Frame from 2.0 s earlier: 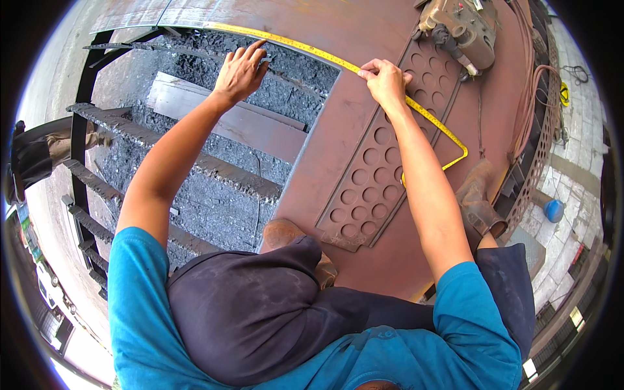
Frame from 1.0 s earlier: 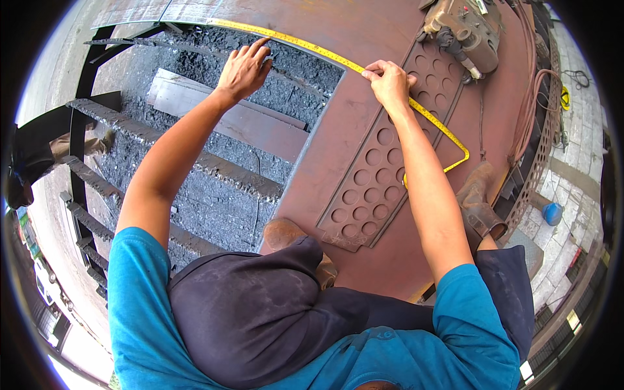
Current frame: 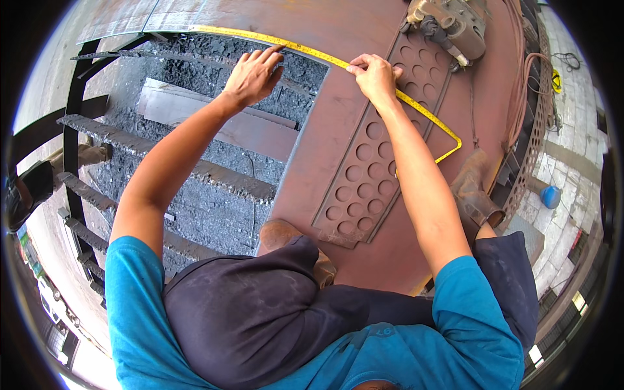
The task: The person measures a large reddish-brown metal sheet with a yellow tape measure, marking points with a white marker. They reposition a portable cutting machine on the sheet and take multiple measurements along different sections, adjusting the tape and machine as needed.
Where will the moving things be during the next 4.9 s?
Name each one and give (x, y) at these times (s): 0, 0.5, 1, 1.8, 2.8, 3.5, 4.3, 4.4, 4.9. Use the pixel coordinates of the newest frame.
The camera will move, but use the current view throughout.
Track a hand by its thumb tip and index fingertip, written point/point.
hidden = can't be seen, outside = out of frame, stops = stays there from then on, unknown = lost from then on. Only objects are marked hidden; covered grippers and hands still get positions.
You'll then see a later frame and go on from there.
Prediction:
yellow tape measure: (341, 64) (340, 63) (340, 65) (340, 66) (378, 88) (357, 76) (348, 67) stops
left hand: (280, 70)/(279, 58) (317, 70)/(321, 62) (309, 47)/(311, 46) (309, 50)/(310, 48) (305, 54)/(305, 54) (307, 54)/(308, 53) (313, 52)/(314, 51) (312, 52)/(313, 51) (212, 21)/(201, 21)
right hand: (350, 67)/(354, 68) (349, 67)/(354, 68) (349, 69)/(353, 70) (350, 70)/(352, 68) outside outside (364, 69)/(368, 63) (360, 73)/(364, 67) (362, 73)/(366, 71)

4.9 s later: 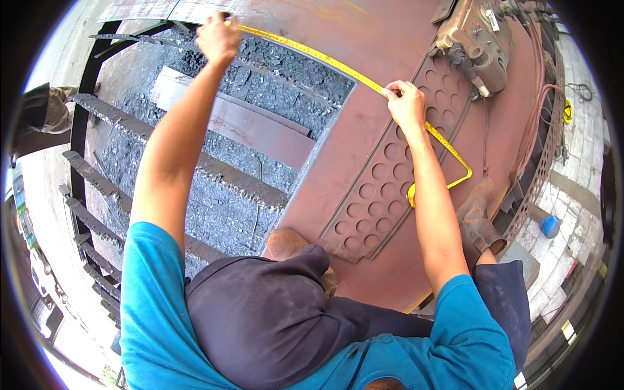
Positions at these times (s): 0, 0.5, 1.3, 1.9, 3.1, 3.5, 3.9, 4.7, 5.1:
small white chalk marker: (386, 93) (386, 93) (388, 89) (384, 92) (381, 91) (382, 90) (384, 92) (366, 87) (364, 84)
left hand: (240, 18)/(228, 16) (217, 21)/(209, 22) (217, 18)/(211, 18) (258, 32)/(255, 28) (329, 190)/(336, 183) (337, 75)/(343, 65) (349, 69)/(349, 66) stops
right hand: (385, 91)/(389, 90) (385, 91)/(389, 89) (387, 88)/(390, 86) (385, 90)/(387, 91) (382, 87)/(384, 89) (384, 89)/(385, 88) (385, 90)/(387, 89) (367, 89)/(368, 86) (365, 83)/(368, 87)

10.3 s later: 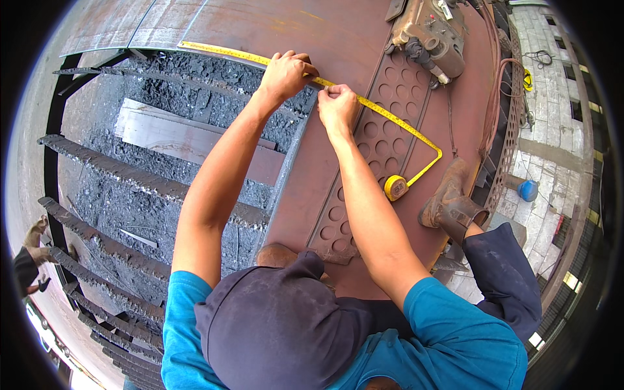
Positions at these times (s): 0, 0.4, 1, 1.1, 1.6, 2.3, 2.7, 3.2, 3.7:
yellow tape measure: (327, 84) (327, 84) (326, 82) (329, 83) (342, 92) (339, 90) (329, 87) stops
small white chalk marker: (327, 89) (327, 88) (320, 107) (319, 110) (313, 236) hidden hidden hidden hidden
left hand: (312, 79)/(314, 75) (312, 79)/(315, 75) (314, 77)/(316, 74) (313, 77)/(315, 74) (309, 78)/(313, 75) (308, 79)/(309, 76) (306, 76)/(309, 72) (297, 243)/(299, 230) (306, 255)/(305, 246)
right hand: (322, 92)/(326, 93) (323, 91)/(328, 92) (321, 94)/(325, 95) (318, 106)/(322, 108) (314, 237)/(308, 235) (346, 101)/(349, 97) (339, 93)/(343, 92) stops

